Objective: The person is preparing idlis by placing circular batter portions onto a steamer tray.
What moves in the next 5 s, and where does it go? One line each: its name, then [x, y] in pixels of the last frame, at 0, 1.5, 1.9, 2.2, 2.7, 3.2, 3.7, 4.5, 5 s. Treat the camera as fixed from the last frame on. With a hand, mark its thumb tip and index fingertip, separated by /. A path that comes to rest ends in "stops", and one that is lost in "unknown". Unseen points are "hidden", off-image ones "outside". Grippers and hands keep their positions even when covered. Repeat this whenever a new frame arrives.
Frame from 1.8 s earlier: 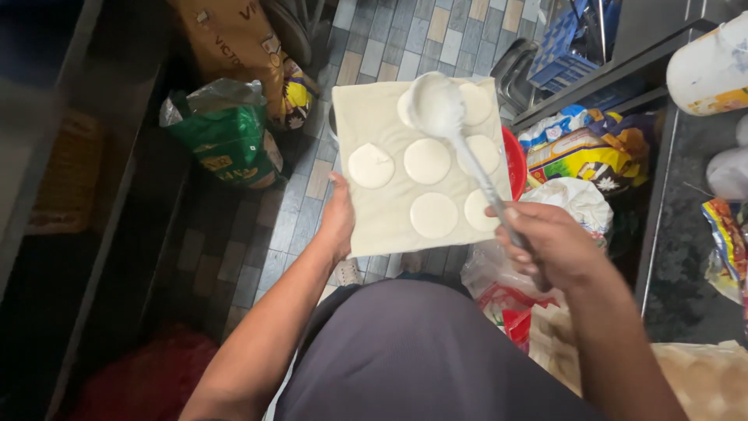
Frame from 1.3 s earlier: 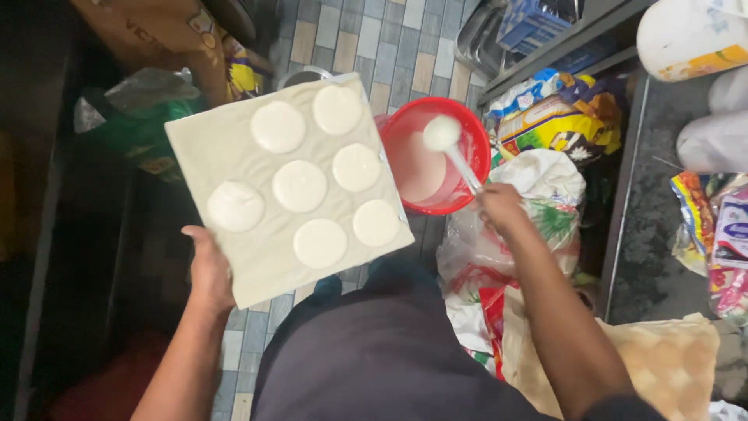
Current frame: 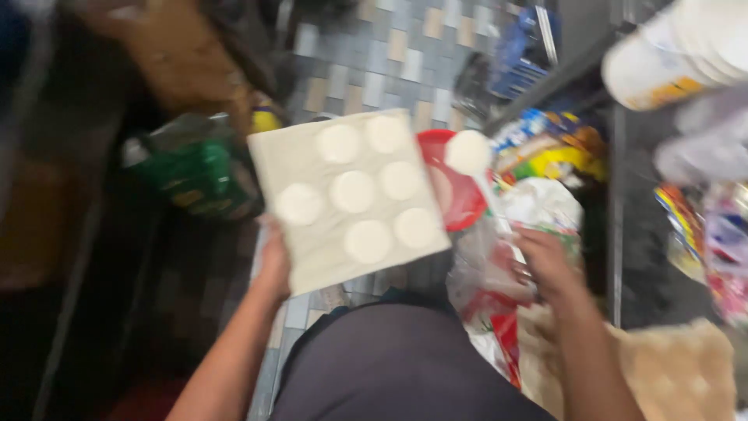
metal ladle: [489, 196] [341, 182] [395, 165] [461, 152] [415, 177] [424, 190] [493, 213] [389, 292] [391, 293]
square metal idli tray with batter: [349, 196] [373, 211] [363, 206] [313, 206] [307, 199] [302, 188] [326, 188] [366, 192] [368, 196]
cream steaming cloth: [349, 196] [373, 211] [363, 206] [313, 206] [307, 199] [302, 188] [326, 188] [366, 192] [368, 196]
left hand: [267, 217]/[298, 223] [285, 227]/[323, 225] [269, 225]/[314, 221] [220, 232]/[266, 234] [213, 224]/[250, 222] [209, 219]/[246, 215] [238, 215]/[271, 210] [280, 220]/[330, 207] [278, 225]/[330, 210]
right hand: [514, 240]/[503, 240] [402, 219]/[396, 200] [438, 208]/[422, 213] [482, 191]/[475, 197] [429, 195]/[429, 198] [449, 205]/[445, 211] [517, 255]/[508, 259] [446, 333]/[442, 309] [457, 341]/[449, 313]

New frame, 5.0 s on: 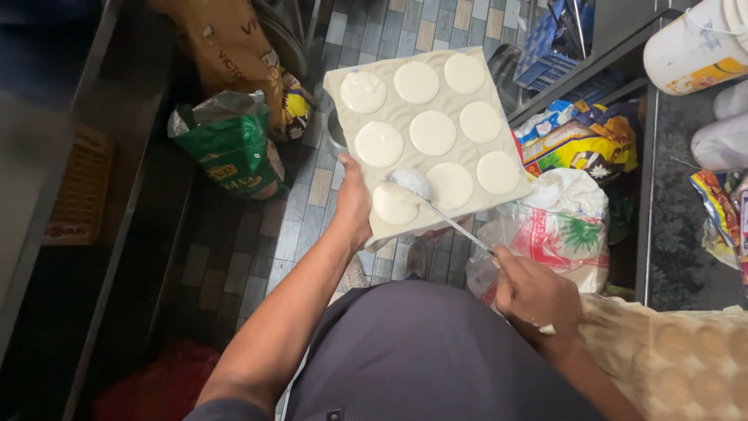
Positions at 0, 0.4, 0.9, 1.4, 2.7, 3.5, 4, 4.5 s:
metal ladle: [446, 219] [455, 201] [583, 166] [499, 191] [583, 190] hidden hidden hidden
square metal idli tray with batter: [428, 138] [428, 130] [418, 123] [416, 123] outside outside outside outside
cream steaming cloth: [428, 138] [427, 129] [411, 126] [406, 137] [747, 345] outside outside outside
left hand: [344, 152]/[388, 152] [338, 149]/[385, 147] [320, 140]/[364, 141] [315, 141]/[354, 149] [706, 234]/[676, 251] outside outside outside
right hand: [505, 274]/[498, 247] [505, 253]/[499, 238] [597, 225]/[571, 222] [510, 199]/[514, 207] outside outside outside [718, 415]/[716, 420]

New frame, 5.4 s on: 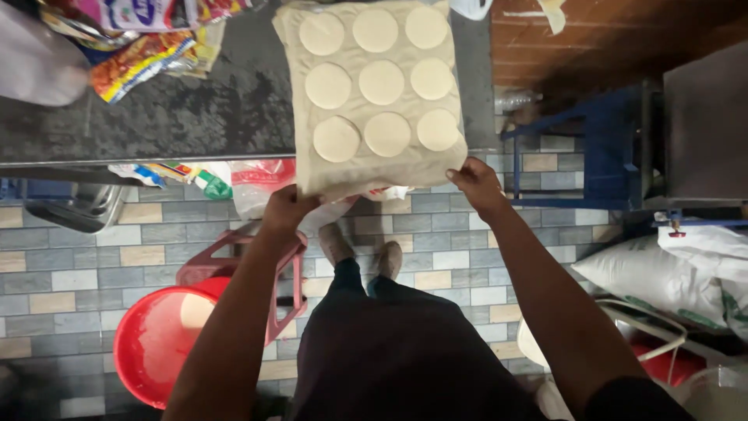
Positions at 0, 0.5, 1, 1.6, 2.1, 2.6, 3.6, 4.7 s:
cream steaming cloth: [376, 108] [383, 125] [385, 151] [380, 154] [381, 157] [359, 82] [349, 24] [362, 45]
left hand: [320, 201]/[314, 195] [318, 200]/[320, 195] [335, 229]/[336, 226] [329, 277]/[331, 276] [274, 224]/[280, 220] [232, 95]/[224, 75] [241, 10]/outside outside
right hand: [447, 173]/[450, 172] [451, 174]/[458, 171] [454, 194]/[442, 181] [449, 261]/[444, 250] [502, 198]/[492, 180] [512, 59]/[526, 24] outside outside

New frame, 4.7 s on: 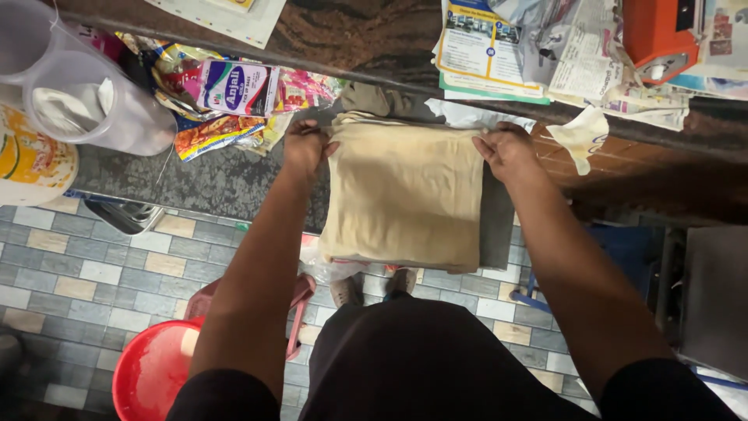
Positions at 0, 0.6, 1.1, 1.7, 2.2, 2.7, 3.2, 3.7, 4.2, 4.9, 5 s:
cream steaming cloth: [404, 194] [405, 204] [400, 207] [412, 208] [408, 202] [409, 205] [409, 200] [412, 198] [404, 192] [414, 182] [414, 182]
left hand: [328, 136]/[314, 123] [322, 205]/[309, 206] [337, 251]/[335, 259] [340, 258]/[333, 259] [337, 243]/[330, 244] [339, 247]/[330, 245] [339, 246]/[331, 246] [350, 264]/[350, 249] [357, 269]/[362, 251] [346, 228]/[336, 220] [344, 229]/[333, 219]
right hand: [485, 134]/[498, 125] [443, 144]/[444, 137] [341, 134]/[336, 128] [350, 148]/[346, 137] [348, 138]/[346, 133] [350, 140]/[346, 134] [352, 136]/[340, 128] [355, 121]/[342, 131] [364, 125]/[356, 131] [447, 153]/[441, 144] [477, 188]/[480, 178]

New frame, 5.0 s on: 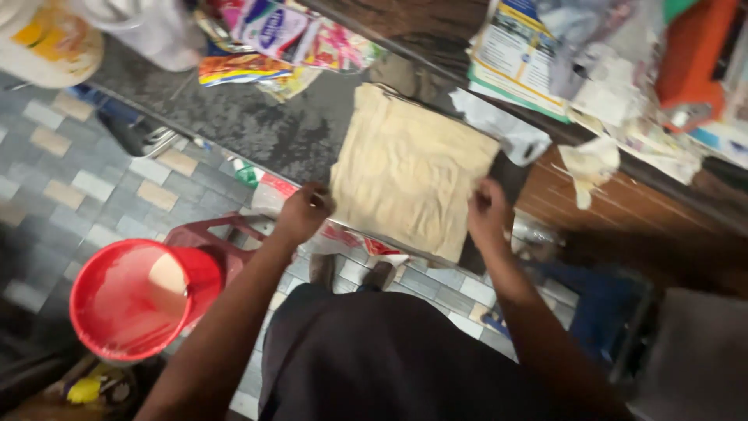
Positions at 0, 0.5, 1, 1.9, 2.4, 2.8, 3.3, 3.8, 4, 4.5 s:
square metal idli tray with batter: [410, 173] [400, 176] [382, 184] outside outside outside outside outside outside outside
cream steaming cloth: [410, 173] [402, 172] [394, 176] outside outside outside outside outside outside outside
left hand: [330, 203]/[322, 191] [325, 213]/[319, 197] [316, 226]/[336, 204] outside outside outside outside outside outside outside
right hand: [470, 192]/[474, 184] [454, 245]/[458, 241] [461, 244]/[463, 237] outside outside outside outside outside outside outside

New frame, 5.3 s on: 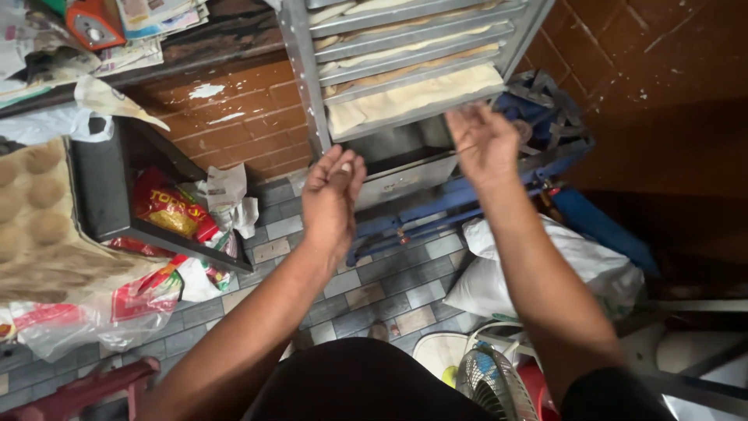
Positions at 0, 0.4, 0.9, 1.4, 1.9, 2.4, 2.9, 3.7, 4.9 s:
square metal idli tray with batter: [414, 101] [426, 82] [374, 81] hidden hidden hidden hidden hidden hidden
idli tray with brown-stained cloth: [29, 205] [29, 205] [29, 205] [29, 205] [107, 218] [110, 218] [112, 216] [57, 258] outside
left hand: [346, 167]/[339, 147] [305, 227]/[300, 215] [306, 279]/[316, 248] outside [29, 313]/[24, 314] [29, 290]/[26, 291] [46, 291]/[40, 292] outside outside
right hand: [488, 108]/[480, 110] [433, 85]/[434, 84] [476, 161]/[468, 166] [339, 217]/[343, 223] [176, 228]/[178, 225] [150, 228]/[161, 226] [149, 219]/[155, 219] [87, 232]/[76, 230] outside

